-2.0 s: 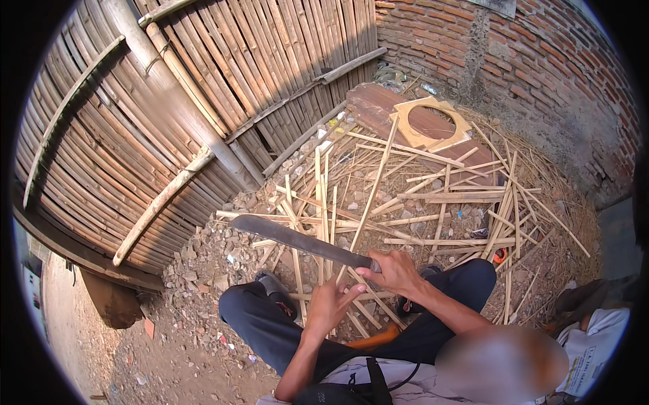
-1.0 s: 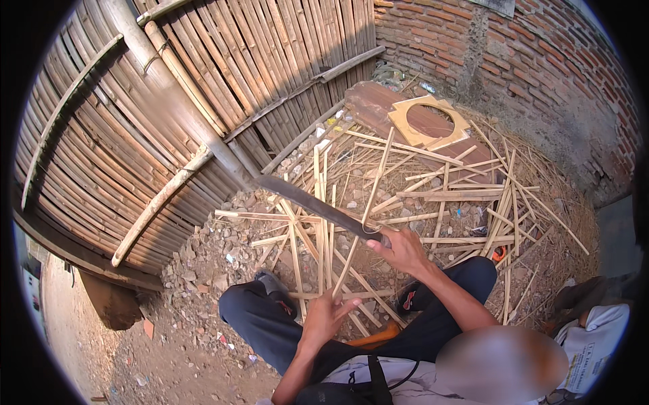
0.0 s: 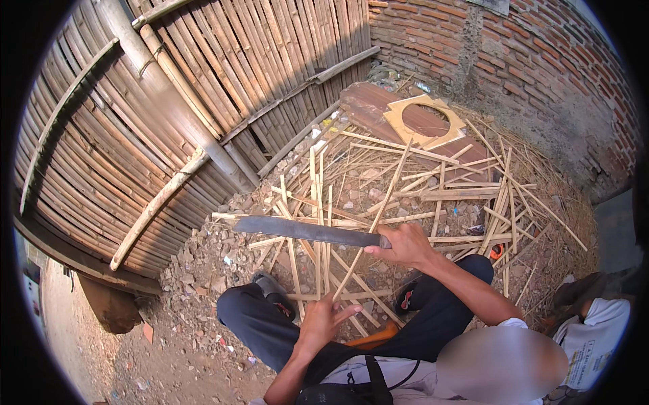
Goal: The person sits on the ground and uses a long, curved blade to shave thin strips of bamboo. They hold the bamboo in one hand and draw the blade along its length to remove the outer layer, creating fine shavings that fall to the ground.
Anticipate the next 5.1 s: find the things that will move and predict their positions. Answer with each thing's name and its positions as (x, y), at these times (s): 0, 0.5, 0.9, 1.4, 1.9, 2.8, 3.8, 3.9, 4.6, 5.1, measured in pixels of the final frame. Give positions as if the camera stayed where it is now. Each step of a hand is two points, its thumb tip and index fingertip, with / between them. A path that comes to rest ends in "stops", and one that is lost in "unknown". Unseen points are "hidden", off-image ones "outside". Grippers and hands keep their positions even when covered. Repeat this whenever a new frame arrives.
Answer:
long machete: (314, 233) (321, 222) (417, 142) (409, 147) (311, 235) (330, 207) (311, 245) (319, 232) (315, 239) (307, 228)
long bamboo strip: (378, 219) (376, 228) (342, 244) (331, 214) (384, 197) (375, 209) (380, 202) (374, 205) (380, 215) (368, 205)
left hand: (357, 310)/(334, 310) (349, 314)/(324, 318) (317, 337)/(294, 344) (298, 291)/(304, 303) (360, 278)/(351, 273) (359, 283)/(343, 279) (367, 287)/(345, 289) (363, 287)/(341, 291) (366, 293)/(345, 296) (357, 286)/(340, 290)
right hand: (369, 246)/(389, 236) (371, 243)/(389, 234) (437, 171)/(451, 190) (435, 188)/(441, 208) (359, 270)/(376, 262) (371, 245)/(382, 244) (364, 271)/(377, 263) (365, 264)/(377, 258) (364, 263)/(377, 258) (352, 266)/(368, 262)

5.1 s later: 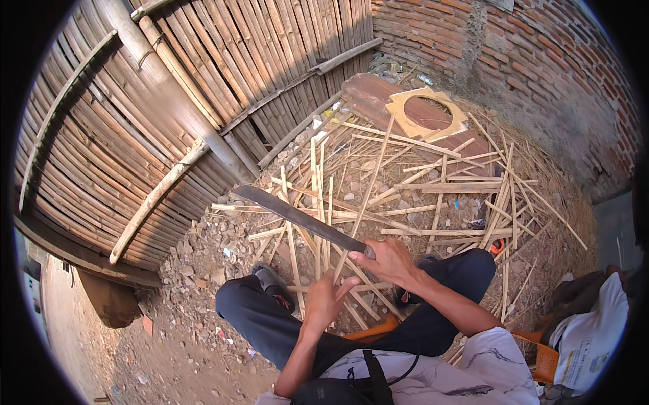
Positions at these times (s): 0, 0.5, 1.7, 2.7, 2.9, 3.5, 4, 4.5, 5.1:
long machete: (306, 221) (310, 221) (316, 232) (314, 237) (310, 241) (469, 165) (424, 171) (387, 206) (386, 211)
long bamboo strip: (368, 197) (370, 201) (377, 219) (387, 207) (386, 205) (135, 129) (242, 203) (267, 172) (340, 202)
left hand: (356, 280)/(339, 284) (359, 285)/(338, 289) (352, 300)/(331, 301) (364, 285)/(349, 282) (363, 284)/(348, 273) (155, 181)/(162, 191) (260, 193)/(273, 190) (346, 230)/(351, 230) (358, 223)/(353, 202)
right hand: (351, 259)/(367, 255) (358, 252)/(373, 249) (368, 254)/(385, 249) (366, 267)/(381, 265) (363, 274)/(378, 276) (444, 205)/(448, 211) (415, 222)/(419, 230) (372, 250)/(375, 242) (370, 251)/(369, 251)

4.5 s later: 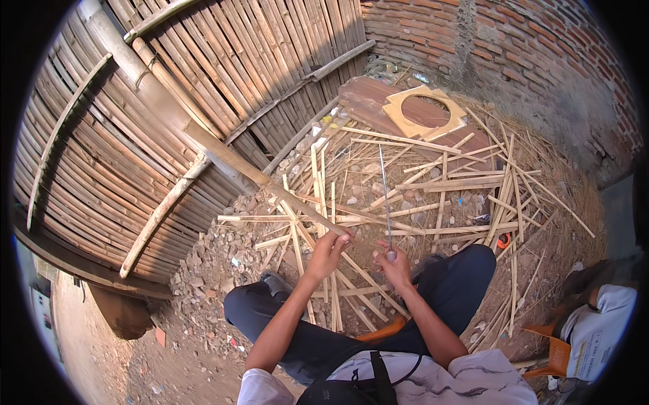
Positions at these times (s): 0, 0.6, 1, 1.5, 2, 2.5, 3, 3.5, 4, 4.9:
long machete: (387, 208) (386, 213) (387, 224) (363, 210) (350, 217) (363, 248) (356, 243) (360, 257) (366, 265) (367, 264)
long bamboo strip: (266, 182) (336, 207) (317, 204) (320, 194) (327, 206) (323, 215) (324, 215) (318, 220) (315, 224) (312, 212)
left hand: (346, 235)/(351, 234) (355, 227)/(350, 206) (300, 165)/(297, 145) (292, 133)/(303, 134) (309, 152)/(315, 150) (317, 185)/(325, 191) (300, 170)/(310, 181) (282, 177)/(292, 193) (277, 180)/(285, 194) (270, 157)/(282, 159)
right hand: (375, 253)/(378, 244) (372, 254)/(372, 254) (374, 254)/(375, 262) (358, 256)/(363, 264) (347, 261)/(360, 263) (359, 285)/(368, 284) (354, 289)/(358, 288) (355, 294)/(361, 293) stops

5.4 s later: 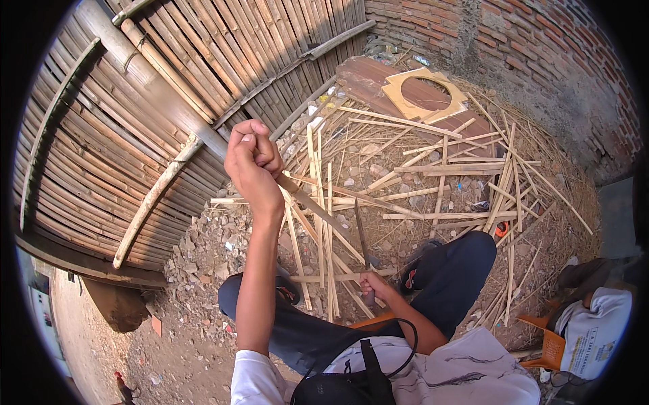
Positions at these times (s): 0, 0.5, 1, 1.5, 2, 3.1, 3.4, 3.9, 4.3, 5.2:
long machete: (363, 248) (369, 232) (356, 217) (354, 218) (353, 225) (358, 243) (354, 229) (355, 235) (358, 242) (360, 240)
long bamboo strip: (302, 197) (315, 169) (332, 183) (332, 191) (323, 197) (316, 196) (316, 195) (313, 196) (315, 201) (315, 194)
left hand: (249, 133)/(265, 126) (282, 113)/(303, 102) (306, 115)/(314, 125) (281, 118)/(298, 153) (278, 123)/(287, 160) (257, 125)/(274, 156) (258, 122)/(274, 153) (252, 122)/(266, 154) (249, 129)/(266, 160) (264, 137)/(277, 143)
right hand: (359, 279)/(365, 279) (357, 267)/(362, 271) (345, 263)/(353, 266) (352, 265)/(362, 266) (352, 263)/(360, 265) (361, 259)/(367, 269) (366, 249)/(362, 269) (366, 252)/(365, 273) (365, 256)/(366, 273) (356, 268)/(359, 275)

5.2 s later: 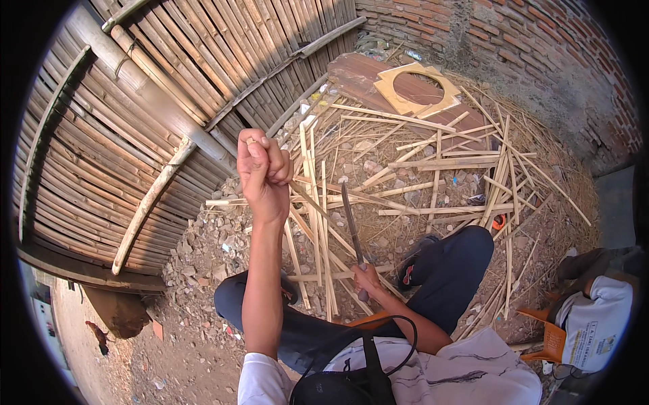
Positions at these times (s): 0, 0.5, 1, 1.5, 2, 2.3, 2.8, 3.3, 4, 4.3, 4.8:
long machete: (355, 238) (356, 243) (359, 251) (356, 246) (358, 252) (353, 248) (348, 228) (347, 232) (359, 246) (353, 245) (358, 252)
long bamboo strip: (303, 194) (307, 201) (308, 201) (304, 204) (303, 204) (310, 211) (311, 205) stops
left hand: (250, 140)/(264, 145) (242, 137)/(263, 161) (241, 140)/(260, 164) (238, 145)/(256, 169) (238, 145)/(255, 168) (249, 147)/(265, 171) (244, 141)/(269, 164) (259, 143)/(275, 170) (250, 136)/(269, 165) stops

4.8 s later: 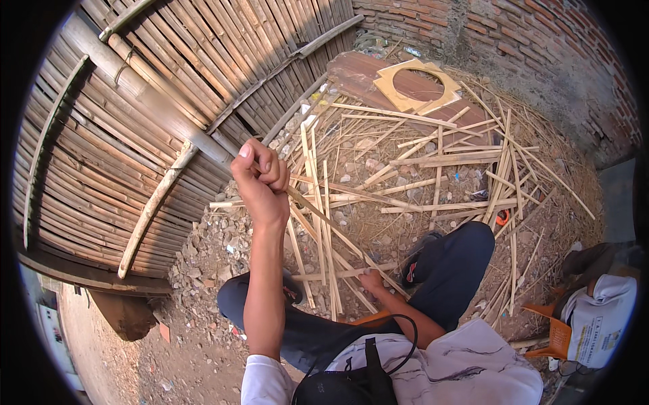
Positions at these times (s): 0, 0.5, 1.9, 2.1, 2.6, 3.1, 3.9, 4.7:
long machete: (361, 251) (358, 248) (362, 254) (364, 252) (362, 252) (352, 239) (375, 208) (391, 157)
long bamboo strip: (307, 205) (299, 209) (294, 216) (295, 216) (289, 218) (301, 216) (300, 234) (338, 230)
left hand: (240, 144)/(261, 170) (223, 149)/(245, 170) (211, 161)/(234, 179) (210, 161)/(234, 180) (213, 167)/(237, 187) (226, 167)/(246, 191) (149, 318)/(169, 323) (215, 329)/(199, 319)
right hand: (361, 275)/(363, 277) (355, 275)/(358, 280) (361, 275)/(363, 279) (364, 278)/(365, 282) (361, 277)/(365, 281) (360, 274)/(363, 277) (363, 232)/(360, 237) (347, 212)/(364, 218)

